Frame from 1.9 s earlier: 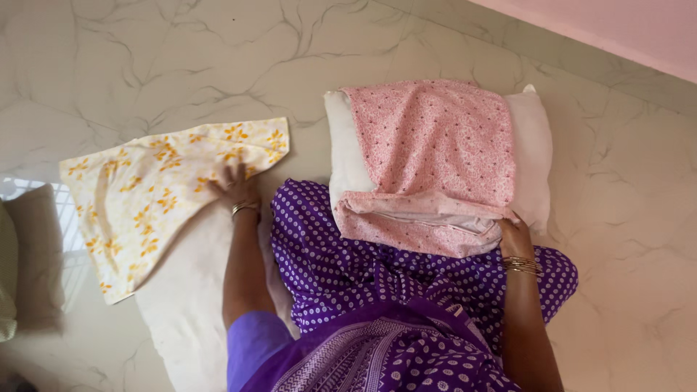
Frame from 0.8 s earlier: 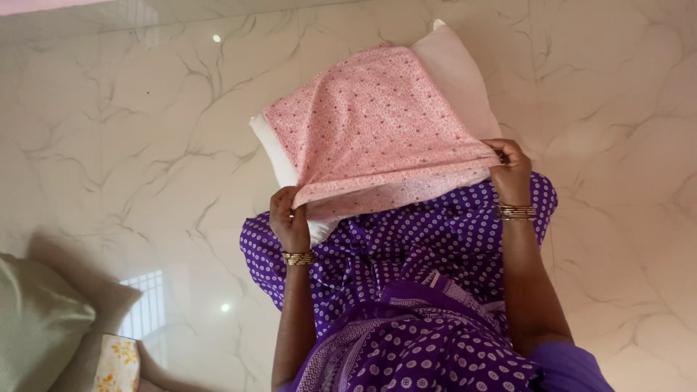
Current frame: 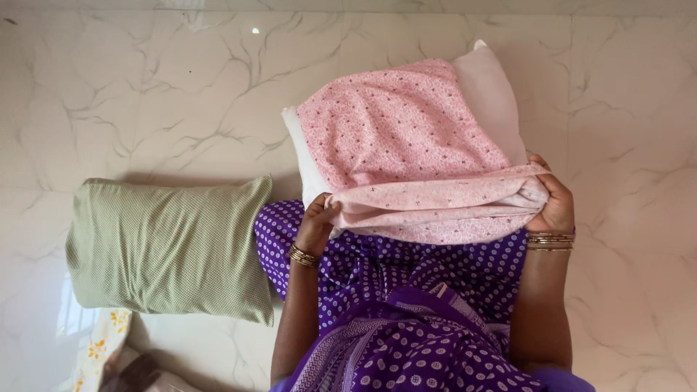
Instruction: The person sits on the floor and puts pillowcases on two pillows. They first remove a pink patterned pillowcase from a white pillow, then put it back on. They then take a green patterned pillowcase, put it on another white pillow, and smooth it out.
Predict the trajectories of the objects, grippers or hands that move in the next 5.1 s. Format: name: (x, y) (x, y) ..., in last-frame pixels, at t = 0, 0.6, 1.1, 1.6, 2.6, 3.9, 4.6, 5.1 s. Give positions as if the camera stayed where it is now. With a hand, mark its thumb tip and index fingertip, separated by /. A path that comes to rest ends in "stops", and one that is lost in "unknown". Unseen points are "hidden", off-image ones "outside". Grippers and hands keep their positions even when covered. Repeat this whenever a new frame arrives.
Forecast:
pink patterned pillowcase: (408, 152) (405, 156) (396, 157) (405, 157) (398, 158) (446, 89) (392, 147) (383, 149)
left hand: (337, 204)/(341, 200) (358, 220)/(352, 209) (323, 188)/(333, 191) (352, 207)/(358, 198) (327, 208)/(338, 201) (302, 133)/(285, 103) (329, 222)/(317, 213) (305, 216)/(299, 205)
right hand: (541, 173)/(533, 159) (529, 179)/(527, 166) (498, 199)/(494, 190) (521, 184)/(510, 174) (517, 183)/(513, 169) (585, 90)/(587, 67) (476, 213)/(487, 191) (460, 211)/(474, 191)

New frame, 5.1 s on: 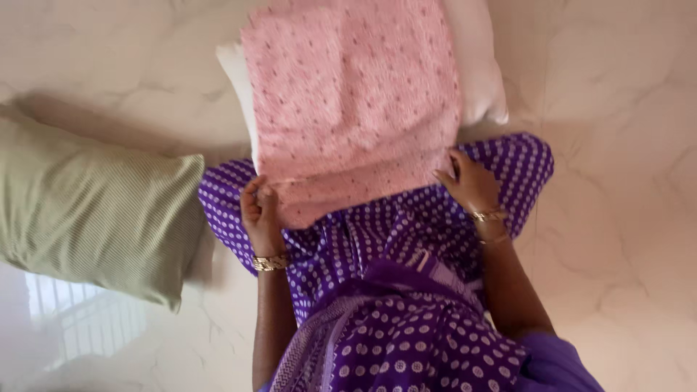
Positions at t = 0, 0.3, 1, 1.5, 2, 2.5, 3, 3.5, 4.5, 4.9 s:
pink patterned pillowcase: (354, 103) (355, 117) (405, 151) (377, 116) (369, 113) outside (361, 48) (375, 63) (376, 80) (379, 98)
white pillow: (365, 76) (365, 76) (365, 76) (365, 76) (365, 76) (365, 76) (367, 65) (378, 81) (382, 85) (382, 85)
left hand: (272, 188)/(263, 176) (271, 207)/(259, 196) (253, 264)/(256, 256) (229, 148)/(232, 164) (270, 70)/(270, 82) outside (270, 121)/(251, 110) (272, 112)/(271, 121) (325, 66)/(302, 49) (329, 53)/(309, 36)
right hand: (440, 168)/(454, 146) (461, 156)/(462, 146) (583, 169)/(590, 162) (543, 90)/(540, 81) (436, 25)/(442, 33) outside (483, 62)/(491, 61) (494, 88)/(493, 102) (432, 51)/(450, 35) (397, 31)/(420, 7)

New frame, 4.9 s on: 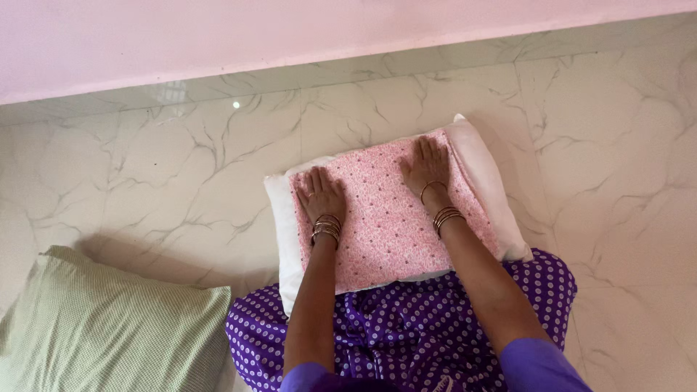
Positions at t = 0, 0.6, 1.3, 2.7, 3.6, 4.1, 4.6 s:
pink patterned pillowcase: (387, 212) (381, 213) (378, 212) (394, 196) (381, 211) (374, 210) (381, 196)
left hand: (338, 180)/(320, 165) (336, 183)/(317, 168) (307, 258)/(296, 256) (352, 214)/(338, 190) (374, 187)/(363, 167) (329, 174)/(312, 158) (321, 227)/(308, 209)
right hand: (398, 158)/(416, 137) (402, 163)/(423, 141) (468, 225)/(481, 229) (346, 195)/(350, 165) (403, 170)/(418, 148) (401, 167)/(417, 147) (405, 199)/(412, 178)

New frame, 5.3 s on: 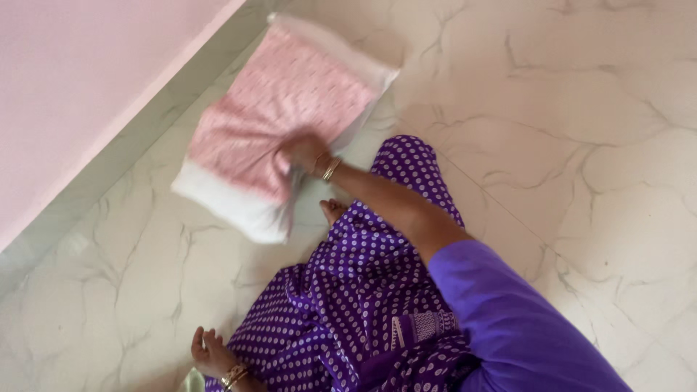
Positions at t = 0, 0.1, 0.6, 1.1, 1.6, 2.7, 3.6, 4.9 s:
pink patterned pillowcase: (278, 114) (311, 89) outside hidden hidden hidden hidden hidden
white pillow: (281, 128) (310, 106) (685, 150) hidden hidden hidden hidden hidden
green checked pillowcase: (192, 382) (192, 382) (192, 382) (192, 382) (192, 382) (76, 355) (144, 287) outside
left hand: (203, 333)/(198, 329) (198, 354)/(193, 349) (197, 352)/(194, 344) (184, 331)/(183, 329) outside (278, 265)/(269, 269) (289, 277)/(283, 285) (285, 275)/(281, 273)
right hand: (290, 154)/(289, 152) (327, 129)/(321, 121) (668, 229)/(692, 214) (503, 142)/(500, 143) (341, 176)/(342, 175) (309, 184)/(313, 152) (307, 175)/(317, 154) (285, 235)/(276, 230)

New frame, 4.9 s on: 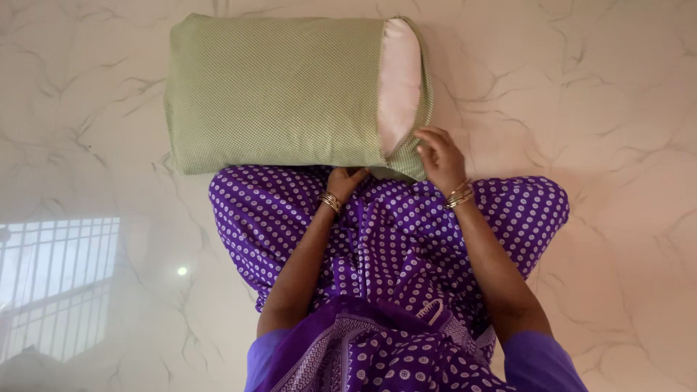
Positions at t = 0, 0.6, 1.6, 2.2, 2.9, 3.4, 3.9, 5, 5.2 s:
green checked pillowcase: (294, 96) (301, 91) (312, 89) (301, 67) (312, 73) (311, 103) (349, 78) (487, 160) (478, 163)
white pillow: (399, 87) (408, 87) (392, 146) (343, 157) (306, 173) (261, 211) (301, 185) (353, 258) (331, 246)
left hand: (368, 169)/(361, 164) (373, 167)/(365, 162) (320, 146)/(312, 151) (350, 191)/(359, 194) (248, 208)/(264, 217) (353, 205)/(339, 189) (265, 260)/(270, 235) (311, 293)/(332, 278) (285, 238)/(291, 214)
right hand: (418, 147)/(416, 135) (402, 146)/(418, 150) (402, 178)/(393, 197) (363, 188)/(360, 199) (397, 130)/(399, 114) (368, 193)/(361, 183) (411, 134)/(407, 122) (639, 82)/(604, 66) (655, 83)/(614, 70)

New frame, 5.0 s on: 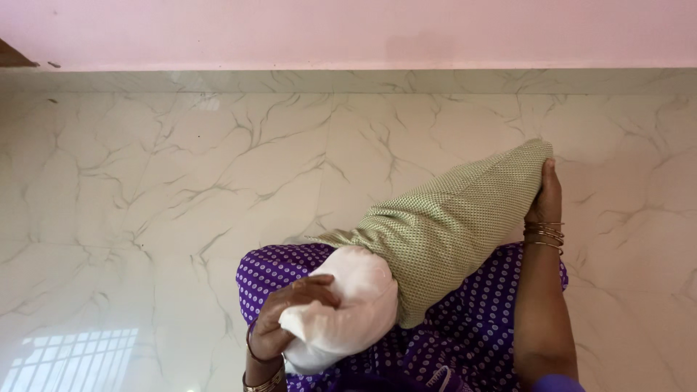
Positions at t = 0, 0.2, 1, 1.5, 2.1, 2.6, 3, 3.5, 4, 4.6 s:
green checked pillowcase: (457, 223) (451, 227) (501, 219) (399, 160) (395, 157) (495, 165) (438, 171) (372, 177) (368, 176) (369, 148)
white pillow: (343, 305) (324, 296) (273, 273) (307, 163) (302, 164) (307, 186) (327, 216) (321, 185) stops
left hand: (303, 322)/(322, 311) (283, 282)/(290, 263) (153, 269)/(147, 255) (331, 209)/(312, 177) (301, 197)/(298, 168) (254, 213)/(252, 191) (281, 229)/(271, 204) (288, 238)/(301, 227) (347, 256)/(338, 242) (312, 216)/(310, 198)
right hand: (555, 157)/(531, 150) (568, 158)/(539, 152) (674, 139)/(664, 149) (455, 194)/(466, 205) (462, 204)/(463, 210) (676, 124)/(660, 135) unknown

